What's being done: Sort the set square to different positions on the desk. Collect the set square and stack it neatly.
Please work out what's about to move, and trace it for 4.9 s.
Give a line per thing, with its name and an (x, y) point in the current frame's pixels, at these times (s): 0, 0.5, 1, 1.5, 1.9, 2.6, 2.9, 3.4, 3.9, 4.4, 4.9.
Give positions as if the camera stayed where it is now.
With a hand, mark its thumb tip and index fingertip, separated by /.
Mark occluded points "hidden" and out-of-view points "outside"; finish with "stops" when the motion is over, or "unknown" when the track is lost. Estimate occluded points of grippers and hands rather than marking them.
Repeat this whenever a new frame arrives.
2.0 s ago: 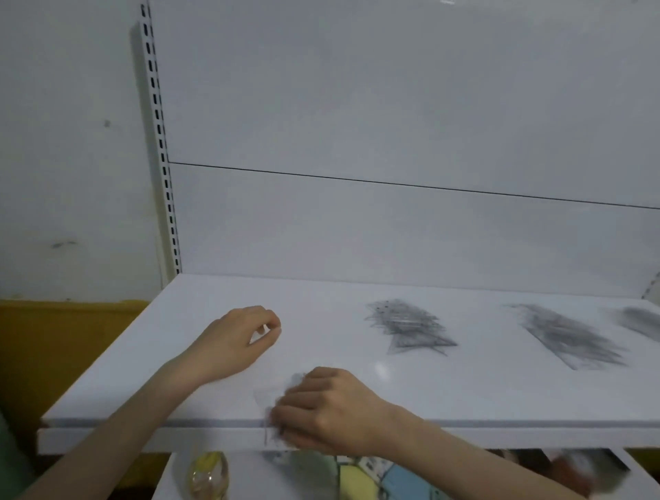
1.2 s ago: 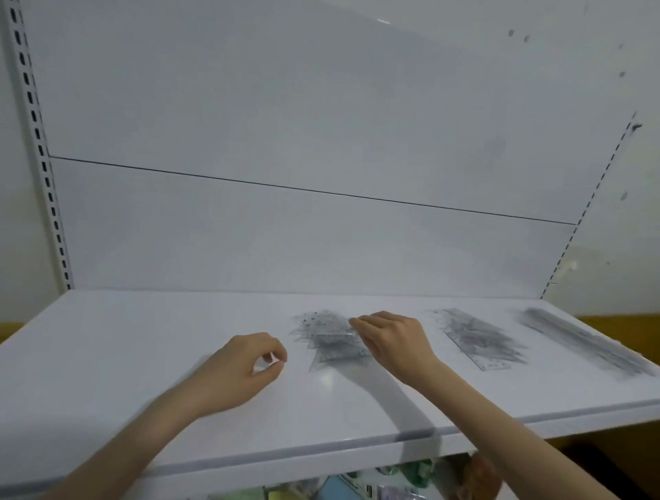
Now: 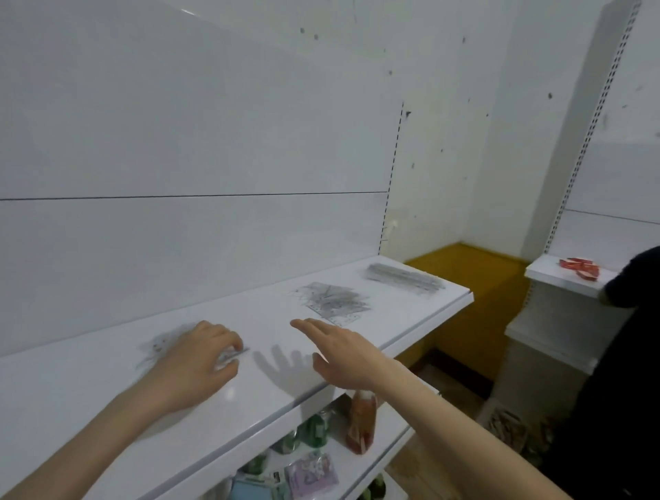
stack of clear set squares: hidden hidden hidden hidden (194, 321) (181, 320) (133, 322) (130, 325) (126, 317) (161, 318) (189, 328)
clear plastic set square: hidden hidden hidden hidden hidden hidden hidden (196, 340) (181, 284) (181, 305) (192, 325)
left hand: (237, 360)/(242, 355) (307, 331)/(306, 325) (206, 355)/(195, 354) (149, 335)/(147, 330) (199, 330)/(168, 320) (196, 322)/(185, 298) (164, 309)/(172, 296) (124, 298)/(162, 305) (119, 296)/(149, 287) (163, 291)/(186, 296) (180, 306)/(206, 314)
right hand: (317, 348)/(292, 316) (372, 323)/(351, 302) (273, 324)/(252, 316) (191, 321)/(198, 312) (197, 320)/(205, 313) (192, 305)/(191, 299) (201, 307)/(199, 304) (205, 345)/(195, 337) (211, 281)/(205, 286) (183, 286)/(186, 292) (175, 295)/(170, 294)

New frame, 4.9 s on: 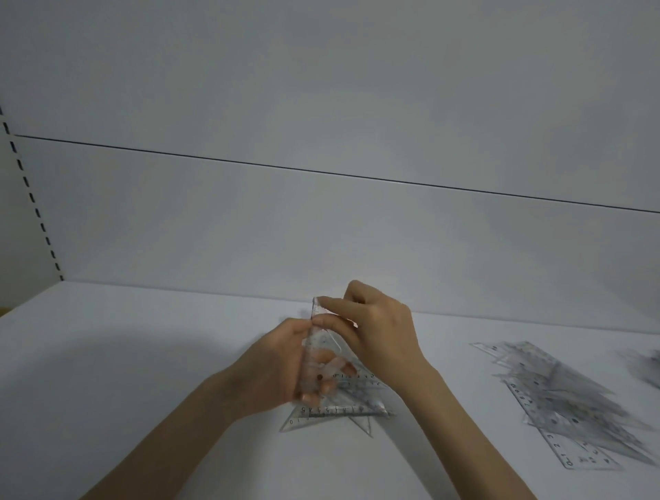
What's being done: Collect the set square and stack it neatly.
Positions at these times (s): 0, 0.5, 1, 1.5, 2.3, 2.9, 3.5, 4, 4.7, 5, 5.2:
stack of clear set squares: (322, 356) (276, 320) (263, 315) (268, 320) (306, 338) (292, 324) (270, 314) (276, 319) (286, 324) (264, 321) (265, 320)
clear plastic set square: hidden (336, 373) (331, 349) (325, 356) (314, 334) hidden hidden hidden hidden hidden hidden
clear plastic set square: hidden hidden hidden hidden hidden (340, 342) (345, 334) (308, 313) hidden hidden hidden
left hand: (321, 321)/(349, 344) (271, 288)/(303, 298) (260, 287)/(285, 282) (264, 295)/(289, 291) (304, 302)/(341, 312) (285, 295)/(311, 302) (259, 284)/(291, 293) (265, 283)/(296, 285) (289, 296)/(307, 301) (264, 291)/(282, 298) (268, 292)/(283, 297)
right hand: (317, 308)/(318, 300) (351, 384)/(339, 353) (356, 345)/(357, 351) (325, 375)/(345, 378) (328, 320)/(328, 316) (346, 318)/(342, 313) (362, 337)/(367, 338) (325, 328)/(323, 333) (322, 317)/(327, 337) (328, 366)/(333, 341) (326, 370)/(330, 351)

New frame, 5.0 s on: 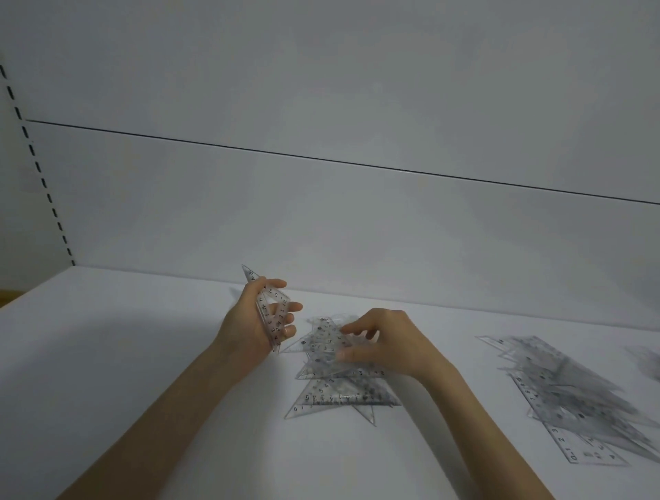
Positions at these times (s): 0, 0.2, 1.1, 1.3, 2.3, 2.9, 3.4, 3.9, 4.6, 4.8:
stack of clear set squares: (270, 308) (270, 308) (298, 318) (302, 324) (266, 304) (300, 323) (278, 307) (278, 308) (280, 311) (283, 310)
clear plastic set square: (332, 345) (333, 348) (308, 313) (309, 326) hidden hidden hidden hidden hidden hidden
clear plastic set square: hidden hidden hidden hidden (341, 289) (311, 326) hidden hidden hidden hidden
clear plastic set square: hidden hidden hidden hidden hidden hidden (340, 348) (339, 342) (357, 329) (358, 282)
left hand: (271, 279)/(288, 286) (275, 280)/(289, 285) (316, 289)/(330, 291) (308, 289)/(332, 288) (273, 271)/(285, 276) (311, 294)/(330, 291) (270, 271)/(298, 286) (269, 270)/(299, 284) (270, 272)/(301, 286) (271, 270)/(304, 286)
right hand: (332, 354)/(338, 330) (330, 358)/(335, 340) (319, 318)/(322, 328) (308, 329)/(326, 328) (362, 301)/(359, 310) (317, 330)/(325, 342) (341, 359)/(340, 331) (346, 343)/(352, 334) (377, 336)/(379, 329) (368, 315)/(367, 311)

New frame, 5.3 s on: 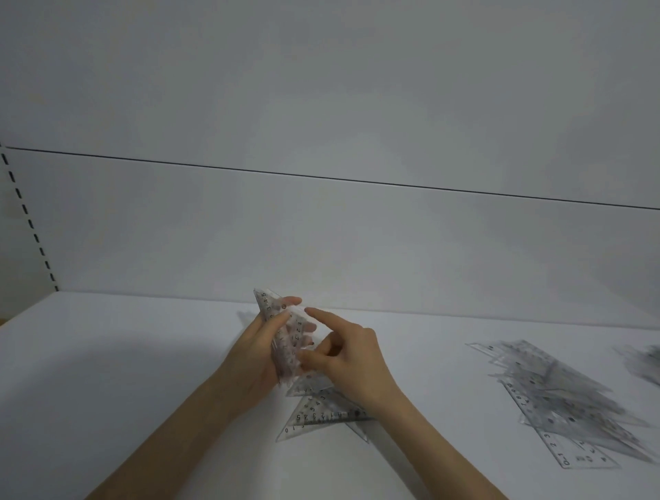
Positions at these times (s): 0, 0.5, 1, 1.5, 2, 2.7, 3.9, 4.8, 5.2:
stack of clear set squares: (284, 335) (270, 330) (267, 330) (283, 336) (288, 339) (274, 332) (275, 328) (287, 338) (285, 338)
clear plastic set square: hidden (334, 353) (345, 339) (294, 339) hidden hidden hidden hidden hidden
clear plastic set square: hidden hidden hidden hidden hidden hidden (335, 360) (298, 347) (295, 347)
left hand: (288, 310)/(305, 300) (271, 300)/(289, 308) (257, 293)/(286, 305) (276, 298)/(302, 301) (303, 323)/(312, 313) (291, 324)/(299, 305) (288, 308)/(296, 304) (306, 320)/(317, 311) (301, 314)/(318, 308)
right hand: (302, 350)/(301, 307) (338, 334)/(346, 333) (365, 335)/(364, 320) (295, 347)/(301, 325) (328, 320)/(323, 314) (355, 343)/(357, 346) (335, 349)/(347, 347) (288, 351)/(300, 346) (285, 347)/(290, 313)

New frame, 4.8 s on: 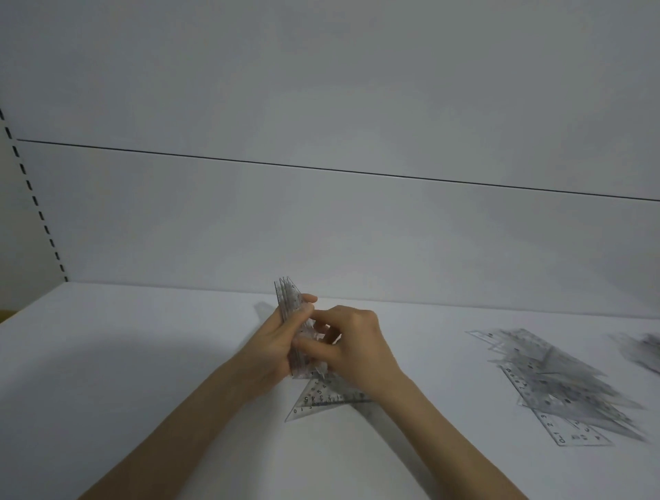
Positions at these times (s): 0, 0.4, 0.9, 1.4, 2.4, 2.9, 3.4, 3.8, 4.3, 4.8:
stack of clear set squares: (295, 324) (293, 324) (275, 313) (277, 314) (306, 344) (280, 317) (278, 317) (277, 316) (289, 320) (294, 328)
clear plastic set square: hidden hidden (338, 354) (349, 335) (320, 342) hidden hidden hidden hidden hidden
clear plastic set square: hidden hidden hidden hidden hidden (342, 358) (345, 356) (349, 329) (321, 310) (305, 330)
left hand: (313, 306)/(323, 299) (308, 301)/(324, 295) (293, 300)/(297, 290) (294, 297)/(300, 290) (332, 334)/(348, 339) (299, 319)/(311, 296) (293, 317)/(304, 295) (294, 312)/(302, 293) (300, 290)/(315, 294) (311, 300)/(323, 300)
right hand: (296, 336)/(306, 332) (294, 332)/(297, 300) (338, 357)/(346, 345) (363, 340)/(371, 341) (336, 317)/(325, 322) (346, 357)/(353, 347) (351, 369)/(356, 361) (366, 326)/(365, 333) (333, 320)/(331, 324) (306, 329)/(315, 334)

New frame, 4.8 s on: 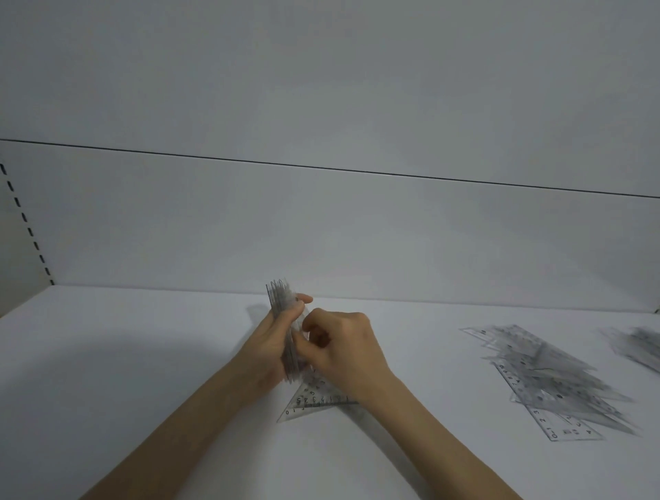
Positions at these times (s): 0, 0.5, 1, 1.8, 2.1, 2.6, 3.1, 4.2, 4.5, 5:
stack of clear set squares: (288, 329) (261, 311) (266, 315) (291, 332) (288, 328) (264, 315) (265, 316) (273, 313) (272, 313) (261, 312)
clear plastic set square: hidden (337, 349) (340, 346) (311, 327) hidden hidden hidden hidden hidden hidden
clear plastic set square: (324, 328) (324, 328) (324, 328) hidden hidden (327, 330) (335, 331) (290, 317) hidden hidden
left hand: (304, 300)/(316, 300) (275, 286)/(282, 286) (279, 288)/(286, 289) (313, 313)/(330, 316) (322, 326)/(324, 304) (286, 298)/(289, 288) (285, 298)/(289, 288) (285, 294)/(298, 278) (286, 294)/(294, 282) (284, 299)/(279, 285)
right hand: (299, 330)/(309, 334) (338, 349)/(357, 350) (343, 344)/(357, 360) (338, 314)/(314, 302) (356, 311)/(315, 284) (347, 332)/(341, 331) (357, 333)/(355, 335) (314, 316)/(305, 310) (318, 306)/(307, 295) (338, 382)/(335, 346)

